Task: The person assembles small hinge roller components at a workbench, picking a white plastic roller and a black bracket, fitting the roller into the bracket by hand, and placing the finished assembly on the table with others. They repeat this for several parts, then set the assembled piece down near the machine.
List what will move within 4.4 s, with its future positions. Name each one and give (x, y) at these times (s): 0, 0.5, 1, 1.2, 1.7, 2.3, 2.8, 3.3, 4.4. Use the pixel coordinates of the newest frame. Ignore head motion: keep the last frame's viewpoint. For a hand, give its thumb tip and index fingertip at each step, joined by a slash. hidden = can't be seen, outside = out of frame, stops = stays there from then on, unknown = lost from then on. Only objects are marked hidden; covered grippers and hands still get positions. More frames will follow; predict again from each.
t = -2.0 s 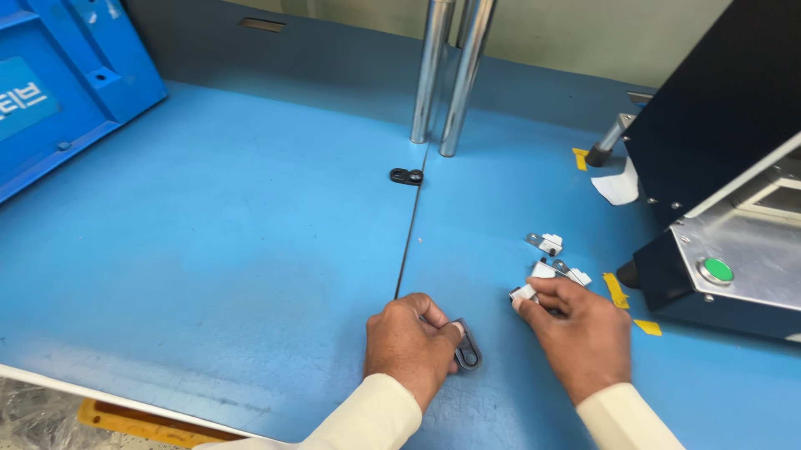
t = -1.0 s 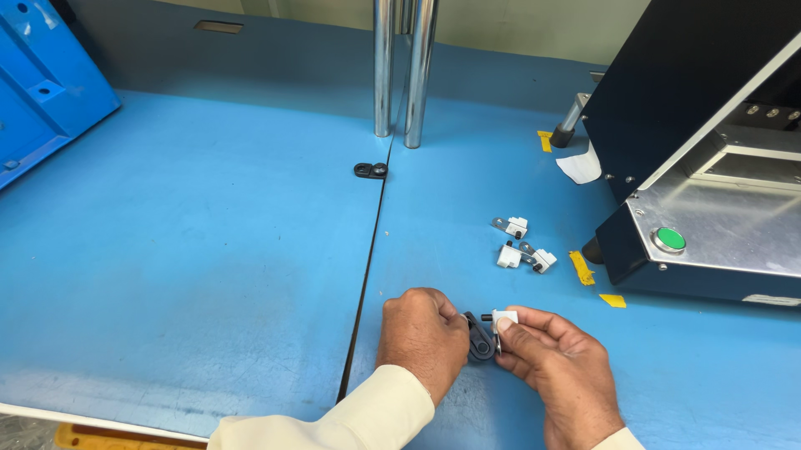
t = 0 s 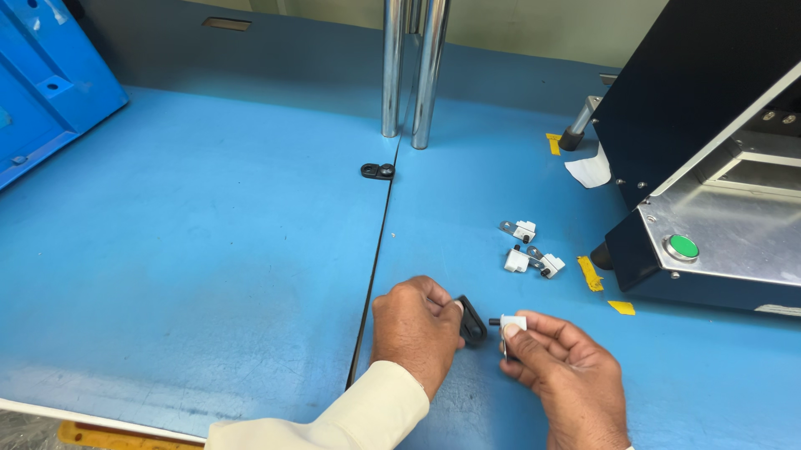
black oval bracket: (472, 321) (476, 336) (472, 339) (471, 339) (464, 319) (451, 323) (470, 329) (467, 332) (460, 332)
white plastic roller with metal tab: (512, 326) (487, 321) (475, 325) (475, 322) (478, 313) (464, 310) (461, 316) (458, 319) (458, 331)
left hand: (456, 305)/(454, 314) (458, 317)/(462, 325) (450, 313)/(458, 325) (449, 315)/(459, 322) (474, 337)/(461, 311) (465, 339)/(449, 308) (474, 337)/(462, 309) (467, 340)/(460, 308) (455, 347)/(457, 323)
right hand: (514, 326)/(514, 324) (482, 329)/(495, 307) (468, 331)/(477, 306) (469, 327)/(485, 306) (475, 310)/(479, 310) (456, 306)/(465, 308) (475, 311)/(477, 327) (470, 318)/(470, 337) (480, 317)/(472, 338)

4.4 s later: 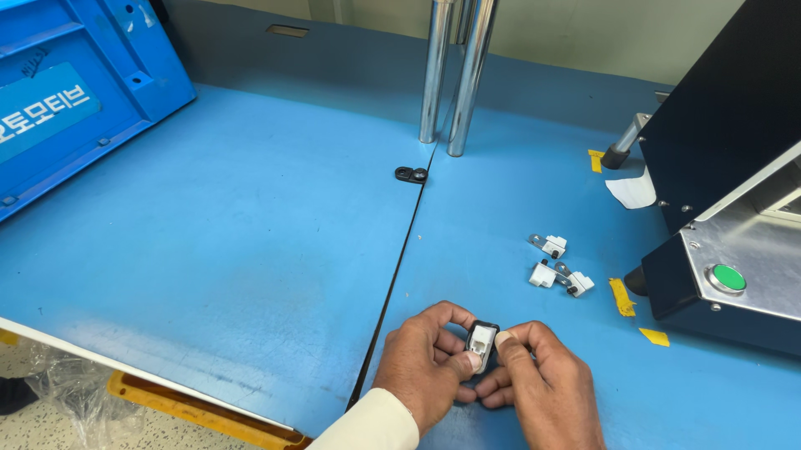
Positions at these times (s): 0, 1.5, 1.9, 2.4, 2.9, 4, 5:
black oval bracket: (482, 344) (475, 302) (433, 288) (436, 298) (472, 290) (469, 297) (476, 306)
white plastic roller with metal tab: (481, 342) (476, 305) (435, 290) (437, 297) (466, 295) (465, 302) (471, 315)
left hand: (476, 358)/(480, 334) (468, 328)/(473, 289) (437, 306)/(424, 282) (447, 303)/(427, 290) (462, 285)/(460, 282) (471, 303)/(455, 288) (486, 322)/(468, 315)
right hand: (504, 331)/(494, 352) (489, 325)/(482, 334) (459, 293)/(457, 298) (465, 302)/(461, 310) (488, 292)/(482, 300) (492, 304)/(485, 311) (497, 313)/(500, 321)

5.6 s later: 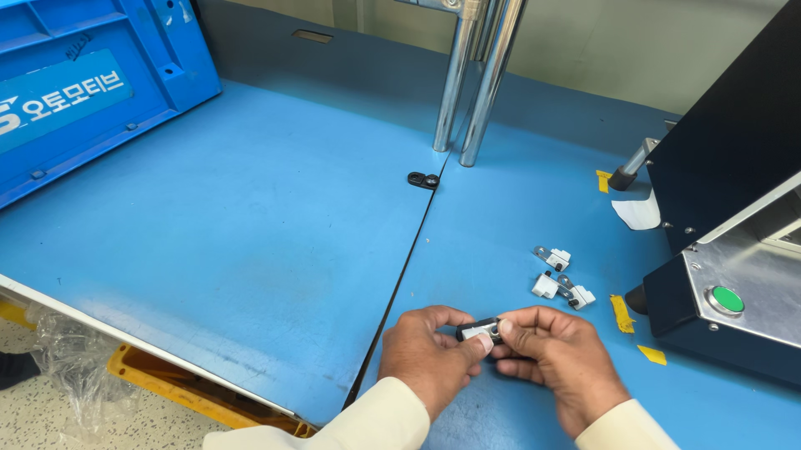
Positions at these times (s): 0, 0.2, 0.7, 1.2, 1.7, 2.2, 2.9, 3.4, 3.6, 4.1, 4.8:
black oval bracket: (481, 326) (479, 328) (476, 321) (472, 321) (472, 311) (472, 320) (490, 327) (484, 322) (474, 316) (494, 325) (277, 335)
white plastic roller with metal tab: (478, 333) (478, 334) (475, 328) (472, 327) (468, 315) (470, 326) (485, 328) (482, 324) (473, 318) (494, 328) (276, 343)
left hand: (483, 343)/(468, 325) (483, 347)/(467, 331) (482, 331)/(467, 332) (478, 331)/(465, 333) (474, 310)/(463, 327) (482, 331)/(462, 328) (483, 321)/(482, 340) (484, 326)/(477, 333) (477, 319)/(469, 334) (488, 348)/(479, 312) (264, 381)/(249, 350)
right hand: (506, 320)/(500, 327) (507, 322)/(497, 328) (510, 300)/(500, 314) (492, 310)/(488, 328) (507, 312)/(496, 324) (495, 318)/(494, 329) (505, 314)/(497, 315) (490, 339)/(484, 345) (499, 340)/(496, 331) (522, 327)/(506, 323) (433, 289)/(424, 293)

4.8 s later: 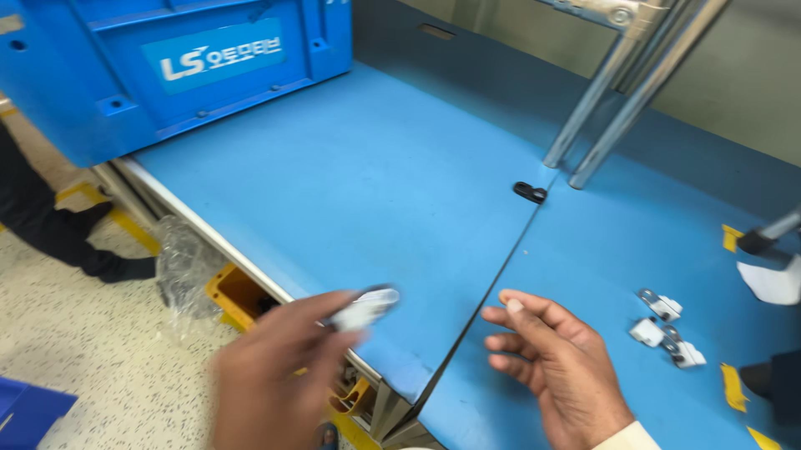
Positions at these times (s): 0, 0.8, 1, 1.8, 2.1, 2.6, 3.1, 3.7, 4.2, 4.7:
black oval bracket: (529, 193) (529, 193) (529, 193) (562, 358) (577, 366) (558, 367) (560, 371) (571, 380) (605, 424) (593, 419)
white plastic roller with metal tab: (647, 331) (647, 331) (647, 331) (662, 342) (634, 373) (648, 373) (631, 377) (638, 394) (639, 415) (619, 407)
right hand: (518, 304)/(503, 304) (551, 391)/(542, 385) (556, 418)/(546, 411) (632, 357)/(660, 344) (615, 390)/(638, 372) (615, 383)/(638, 371) (604, 393)/(623, 378) (613, 406)/(635, 402) (605, 417)/(619, 419) (582, 414)/(609, 405)

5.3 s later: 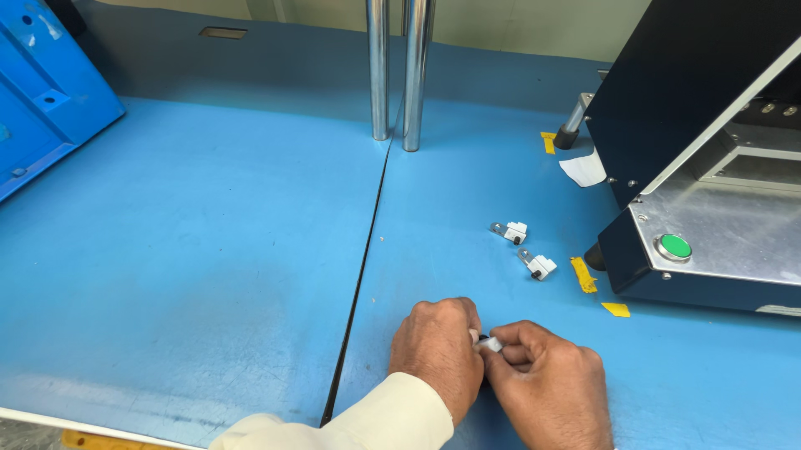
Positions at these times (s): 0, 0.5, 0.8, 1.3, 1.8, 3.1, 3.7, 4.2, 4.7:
black oval bracket: (483, 342) (474, 340) (473, 346) (467, 343) (485, 347) (474, 327) (474, 325) (495, 339) (510, 341)
white plastic roller with metal tab: (489, 344) (483, 341) (478, 340) (472, 328) (480, 338) (474, 319) (464, 321) (493, 344) (496, 331)
left hand: (470, 341)/(471, 341) (474, 356)/(471, 330) (463, 356)/(461, 337) (468, 351)/(456, 318) (496, 380)/(485, 329) (474, 341)/(470, 309) (484, 332)/(454, 315) (518, 350)/(504, 333) (523, 345)/(509, 343)
right hand: (483, 347)/(495, 334) (488, 329)/(488, 335) (483, 326)/(485, 333) (494, 329)/(488, 340) (491, 342)/(502, 360) (493, 338)/(485, 346) (496, 329)/(489, 333) (521, 335)/(514, 334) (532, 326)/(537, 328)

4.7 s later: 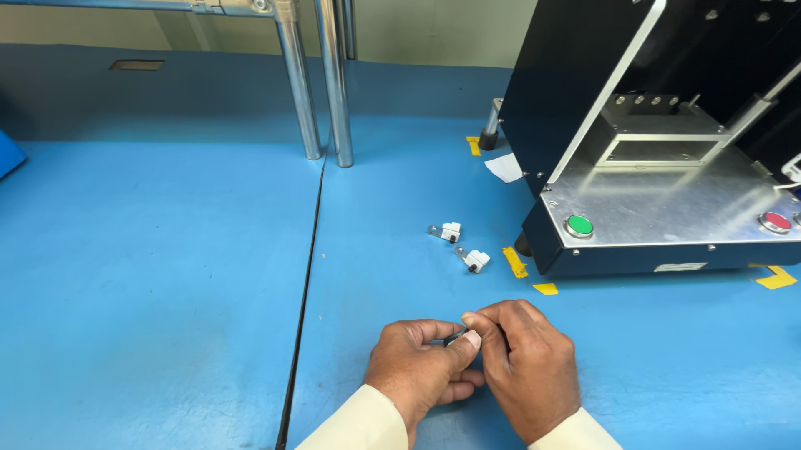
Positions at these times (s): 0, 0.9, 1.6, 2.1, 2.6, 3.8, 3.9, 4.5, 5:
black oval bracket: (458, 336) (450, 298) (456, 303) (432, 306) (438, 320) (442, 307) (436, 304) (422, 300) (405, 307)
white plastic roller with metal tab: (445, 329) (447, 306) (454, 308) (432, 312) (444, 328) (439, 309) (433, 307) (422, 300) (404, 298)
left hand: (470, 338)/(459, 338) (461, 298)/(444, 291) (445, 304)/(454, 312) (436, 315)/(433, 310) (445, 328)/(440, 331) (439, 310)/(438, 322) (432, 308)/(435, 319) (431, 322)/(389, 287) (401, 317)/(393, 302)
right hand: (475, 318)/(481, 320) (474, 301)/(465, 302) (468, 295)/(463, 320) (459, 308)/(452, 316) (460, 302)/(453, 311) (463, 286)/(459, 280) (470, 278)/(459, 287) (444, 290)/(430, 289) (432, 295)/(420, 300)

